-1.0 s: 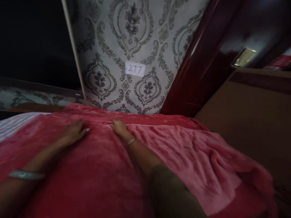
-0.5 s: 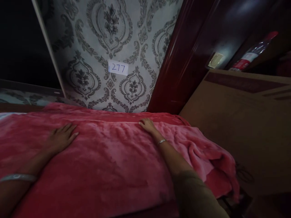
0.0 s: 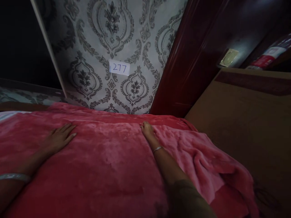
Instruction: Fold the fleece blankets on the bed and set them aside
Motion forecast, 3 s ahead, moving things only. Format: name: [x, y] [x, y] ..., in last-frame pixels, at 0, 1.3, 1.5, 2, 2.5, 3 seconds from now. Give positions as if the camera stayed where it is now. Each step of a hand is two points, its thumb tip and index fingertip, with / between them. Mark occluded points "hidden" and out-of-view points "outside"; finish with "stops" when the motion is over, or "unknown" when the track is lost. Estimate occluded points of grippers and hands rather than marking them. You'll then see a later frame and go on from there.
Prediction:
pink fleece blanket: [107, 163] [124, 157] [127, 155] [128, 155] [127, 155] [127, 153]
left hand: [73, 133]/[74, 125] [119, 134]/[120, 126] stops
right hand: [142, 125]/[142, 125] [169, 127]/[168, 127] [168, 127]/[167, 127] [171, 136]/[169, 135] [172, 128]/[169, 126] [169, 126]/[168, 127]

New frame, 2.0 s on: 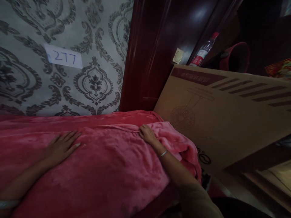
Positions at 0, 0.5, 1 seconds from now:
right hand: [140, 132]/[139, 132] [141, 124]/[138, 123] [138, 123]/[137, 124]

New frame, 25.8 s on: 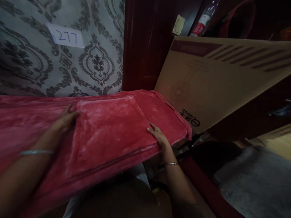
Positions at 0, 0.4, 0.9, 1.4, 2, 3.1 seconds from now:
pink fleece blanket: [82, 142] [87, 140] [90, 138] [43, 153] stops
left hand: [81, 115]/[72, 105] [84, 143]/[78, 124] unknown
right hand: [146, 128]/[145, 122] [148, 136]/[150, 124] [145, 128]/[147, 118] [125, 140]/[126, 127] [127, 141]/[126, 128] [120, 115]/[122, 108]

